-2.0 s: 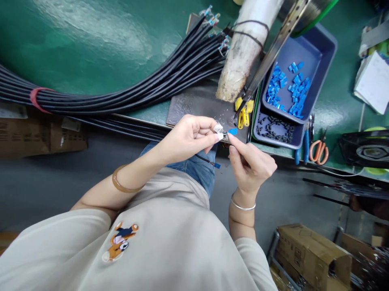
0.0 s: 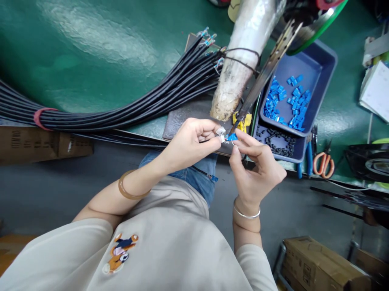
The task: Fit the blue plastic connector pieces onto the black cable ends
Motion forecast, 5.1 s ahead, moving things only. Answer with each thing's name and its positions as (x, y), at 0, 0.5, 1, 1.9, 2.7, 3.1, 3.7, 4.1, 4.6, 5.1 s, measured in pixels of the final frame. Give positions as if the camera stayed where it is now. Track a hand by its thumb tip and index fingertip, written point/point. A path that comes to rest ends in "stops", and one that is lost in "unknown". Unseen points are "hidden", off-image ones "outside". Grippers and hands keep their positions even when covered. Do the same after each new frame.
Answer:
black cable (first): (205, 137) (205, 134) (205, 134) (208, 136) (205, 151) (203, 148) (209, 138) (207, 139) (200, 170) hidden
blue plastic connector (first): (232, 137) (232, 135) (233, 134) (234, 136) (234, 151) (232, 147) (234, 138) (231, 141) (223, 180) hidden
thin silver solder wire: (232, 143) (232, 142) (231, 141) (230, 140) (236, 158) (234, 152) (232, 142) (231, 148) (268, 169) (322, 189)
left hand: (223, 142)/(219, 147) (224, 139)/(219, 143) (225, 139)/(219, 143) (227, 139)/(219, 146) (225, 155)/(221, 156) (224, 152)/(223, 154) (228, 142)/(221, 147) (228, 143)/(221, 150) (213, 179)/(215, 177) (200, 125)/(201, 127)
right hand: (234, 150)/(235, 152) (235, 148)/(234, 151) (235, 148)/(233, 149) (232, 145)/(232, 146) (235, 156)/(236, 149) (266, 164)/(273, 155) (232, 149)/(234, 150) (230, 152)/(231, 157) (278, 165)/(285, 160) (308, 208)/(291, 192)

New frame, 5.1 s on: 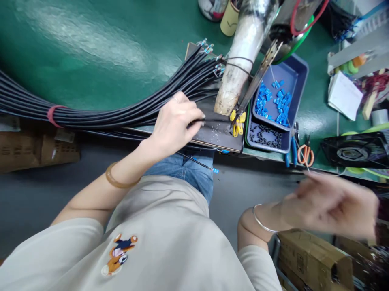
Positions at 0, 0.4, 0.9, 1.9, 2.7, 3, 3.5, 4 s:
thin silver solder wire: (306, 164) (269, 122) (267, 128) (260, 139) (234, 134) (240, 139) (238, 133) (238, 133)
black cable (second): (196, 121) (206, 153) (194, 139) (197, 152) (206, 153) (201, 149) (208, 147) (209, 147)
small black plastic sleeve: hidden hidden (270, 134) hidden (225, 150) (221, 148) (229, 148) (227, 149)
left hand: (204, 121)/(204, 123) (227, 168)/(225, 167) (219, 139)/(212, 139) (215, 150)/(212, 156) (227, 153)/(216, 157) (217, 146)/(216, 140) (226, 150)/(220, 153) (228, 153)/(220, 154)
right hand: (297, 179)/(283, 172) (273, 131)/(272, 130) (268, 131)/(269, 134) (273, 149)/(274, 151) (226, 149)/(224, 152) (223, 155)/(221, 150) (232, 148)/(231, 146) (229, 151)/(228, 149)

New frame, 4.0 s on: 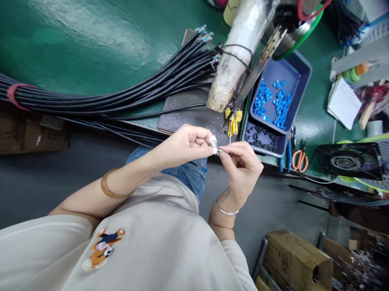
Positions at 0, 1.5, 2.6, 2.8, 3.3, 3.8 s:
thin silver solder wire: (231, 133) (229, 129) (231, 134) (247, 145) (283, 97) hidden
black cable (second): (198, 145) (200, 148) (199, 151) (199, 152) (186, 150) (183, 137)
left hand: (218, 154)/(210, 154) (216, 152)/(213, 155) (215, 156)/(216, 148) (217, 160)/(219, 155) (207, 158)/(204, 160) (204, 137)/(201, 139)
right hand: (220, 151)/(219, 149) (225, 146)/(224, 144) (227, 151)/(231, 144) (282, 169)/(271, 165) (287, 123)/(289, 125) (274, 105)/(279, 106)

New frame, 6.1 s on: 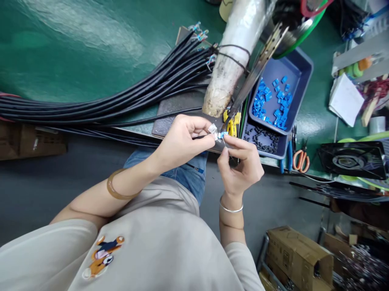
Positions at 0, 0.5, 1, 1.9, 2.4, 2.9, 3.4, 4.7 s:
right hand: (224, 149)/(225, 155) (224, 145)/(224, 149) (224, 145)/(225, 151) (222, 147)/(222, 152) (223, 146)/(224, 150) (223, 146)/(224, 150) (223, 144)/(224, 148) (223, 144)/(223, 147)

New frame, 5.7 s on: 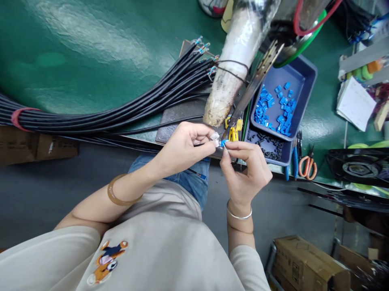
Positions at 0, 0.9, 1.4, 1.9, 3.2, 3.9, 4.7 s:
thin silver solder wire: (225, 147) (221, 145) (231, 162) (269, 173) hidden hidden hidden
black cable (second): (201, 143) (201, 143) (200, 159) hidden hidden hidden hidden
blue plastic connector (second): (224, 143) (226, 142) (225, 167) hidden hidden hidden hidden
left hand: (217, 146)/(214, 152) (220, 145)/(217, 152) (217, 166)/(219, 165) (194, 199)/(203, 211) (211, 164)/(206, 167) (209, 161)/(205, 165) (209, 160)/(204, 165)
right hand: (225, 151)/(226, 156) (223, 149)/(223, 151) (238, 165)/(240, 169) (274, 193)/(272, 189) (221, 166)/(218, 159) (219, 164)/(215, 160) (218, 165)/(214, 162)

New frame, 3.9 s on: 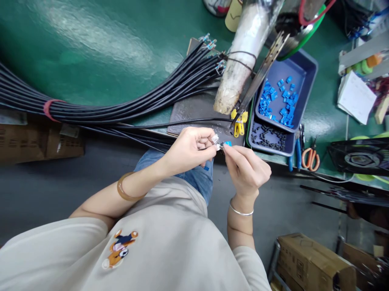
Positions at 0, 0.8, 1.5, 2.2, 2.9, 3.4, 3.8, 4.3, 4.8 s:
black cable (third): (204, 145) (203, 145) (201, 148) (205, 134) (206, 132) (206, 133) (206, 134) (210, 145) (205, 141)
blue plastic connector (third): (228, 145) (228, 144) (229, 149) (230, 132) (234, 127) (234, 128) (232, 131) (234, 140) (231, 139)
left hand: (218, 149)/(214, 152) (218, 148)/(214, 152) (224, 151)/(224, 151) (225, 133)/(222, 138) (226, 129)/(225, 133) (225, 130)/(225, 134) (227, 132)/(225, 136) (225, 147)/(224, 149) (226, 140)/(222, 144)
right hand: (227, 152)/(223, 148) (226, 153)/(223, 149) (234, 145)/(230, 142) (230, 145)/(232, 145) (232, 140)/(233, 140) (231, 139)/(232, 136) (231, 140)/(233, 140) (231, 146)/(230, 145) (280, 159)/(294, 155)

